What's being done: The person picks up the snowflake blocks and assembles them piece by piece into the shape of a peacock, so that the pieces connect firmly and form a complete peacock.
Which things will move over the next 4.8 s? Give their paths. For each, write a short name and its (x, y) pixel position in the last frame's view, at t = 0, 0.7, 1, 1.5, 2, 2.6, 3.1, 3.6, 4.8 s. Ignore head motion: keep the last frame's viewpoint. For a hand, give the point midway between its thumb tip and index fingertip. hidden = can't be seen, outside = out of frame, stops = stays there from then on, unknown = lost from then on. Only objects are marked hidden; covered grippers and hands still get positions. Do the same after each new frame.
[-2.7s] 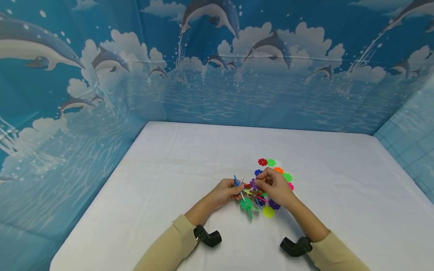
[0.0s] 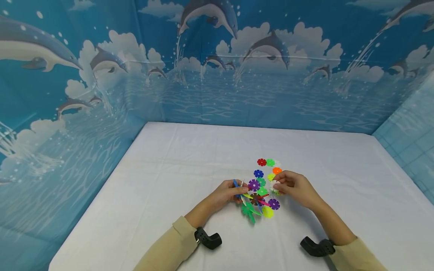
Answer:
white snowflake block: (274, 186) (263, 189) (258, 192) (262, 190) (263, 192) (262, 198) (261, 196) (260, 197) (259, 200)
pink snowflake block: (289, 186) (289, 186) (289, 186) (288, 186) (288, 185) (289, 183) (282, 182) (266, 188) (262, 192)
right hand: (281, 184) (267, 192) (264, 195) (267, 192) (292, 180) (294, 185) (285, 184) (271, 191) (266, 194)

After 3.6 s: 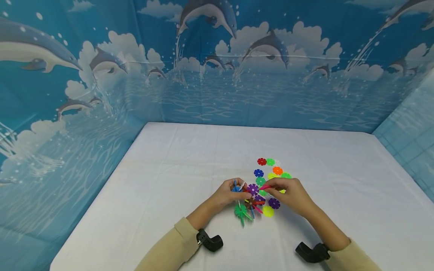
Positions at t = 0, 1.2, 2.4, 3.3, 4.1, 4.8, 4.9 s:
white snowflake block: (260, 196) (259, 199) (261, 196) (260, 201) (255, 204) stops
pink snowflake block: (266, 187) (262, 192) (263, 189) (264, 194) (260, 199) stops
yellow snowflake block: (279, 191) (279, 191) (279, 191) (275, 187) (260, 191) stops
right hand: (271, 190) (266, 194) (289, 182) (278, 190) (265, 193) stops

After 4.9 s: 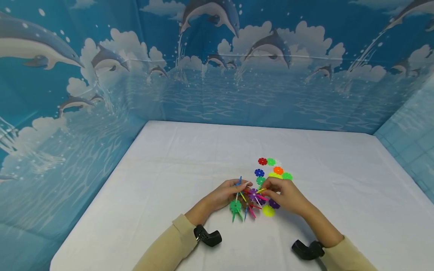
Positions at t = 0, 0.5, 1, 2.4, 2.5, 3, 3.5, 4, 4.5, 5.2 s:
white snowflake block: (258, 202) (258, 202) hidden (257, 210) (258, 210) (257, 211) (258, 208) (256, 208) (256, 206) (253, 205)
pink snowflake block: (262, 198) (262, 197) (264, 189) (263, 206) (264, 206) (263, 208) (264, 204) (262, 204) stops
yellow snowflake block: (261, 190) (262, 189) (262, 182) (264, 198) (264, 199) (262, 200) (264, 197) (263, 197) stops
yellow snowflake block: (269, 212) (269, 212) (268, 210) (257, 185) (256, 186) (254, 187) (256, 185) (255, 183) stops
purple snowflake block: (275, 204) (275, 204) (275, 204) (275, 204) (275, 204) (275, 204) (275, 204) (275, 204) (276, 204) (271, 192)
right hand: (268, 194) (272, 202) (274, 209) (265, 183) (265, 184) (263, 186) (266, 181) (278, 196) (282, 207) (277, 194)

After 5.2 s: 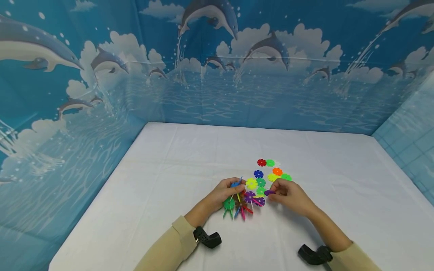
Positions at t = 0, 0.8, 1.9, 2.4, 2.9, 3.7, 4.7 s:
purple snowflake block: (270, 193) (258, 187) (255, 194) (256, 190) (254, 190) (252, 185) (254, 189)
right hand: (276, 195) (263, 191) (260, 197) (261, 194) (261, 194) (264, 201) (266, 196)

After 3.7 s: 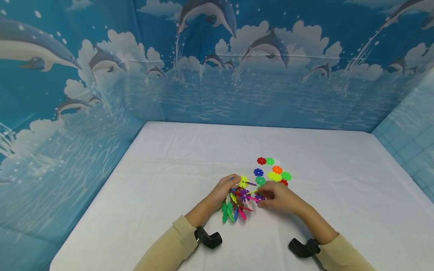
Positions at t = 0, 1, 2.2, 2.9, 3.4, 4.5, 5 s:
purple snowflake block: (244, 195) (246, 198) (246, 204) stops
pink snowflake block: (254, 199) (255, 201) (255, 209) stops
yellow snowflake block: (253, 192) (254, 195) (255, 201) stops
yellow snowflake block: (243, 182) (245, 184) (247, 192) stops
purple snowflake block: (252, 184) (254, 188) (255, 196) (257, 197) stops
purple snowflake block: (260, 197) (259, 196) (256, 188) stops
green snowflake block: (286, 176) (286, 176) (286, 176) (286, 176) hidden (286, 174) (265, 178)
left hand: (247, 181) (251, 184) (252, 188) stops
right hand: (264, 199) (266, 195) (262, 191) (262, 192) (284, 177) (295, 175) (274, 178)

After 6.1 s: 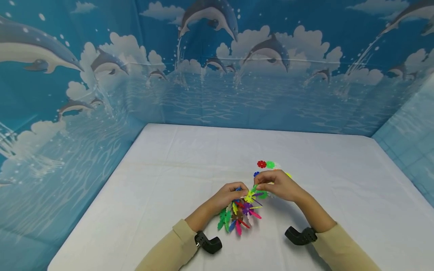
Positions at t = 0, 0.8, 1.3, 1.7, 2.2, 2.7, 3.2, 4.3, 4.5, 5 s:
multicolored snowflake block assembly: (238, 212) (242, 208) (243, 206) (243, 205) (243, 205) (243, 206) (243, 206) (242, 207) stops
purple snowflake block: (258, 202) (263, 200) (264, 200) (264, 200) (265, 200) (264, 202) (264, 202) (264, 205) stops
purple snowflake block: (258, 194) (265, 193) (266, 193) (267, 193) (267, 193) (267, 195) (267, 195) (267, 198) stops
green snowflake block: (254, 189) (262, 188) (263, 188) (264, 188) hidden hidden hidden hidden hidden hidden
yellow snowflake block: hidden hidden hidden (286, 176) (288, 176) (286, 178) (272, 177) (255, 184) stops
right hand: (262, 188) (268, 187) (283, 176) (293, 174) (294, 178) (294, 175) (281, 174) (263, 181) stops

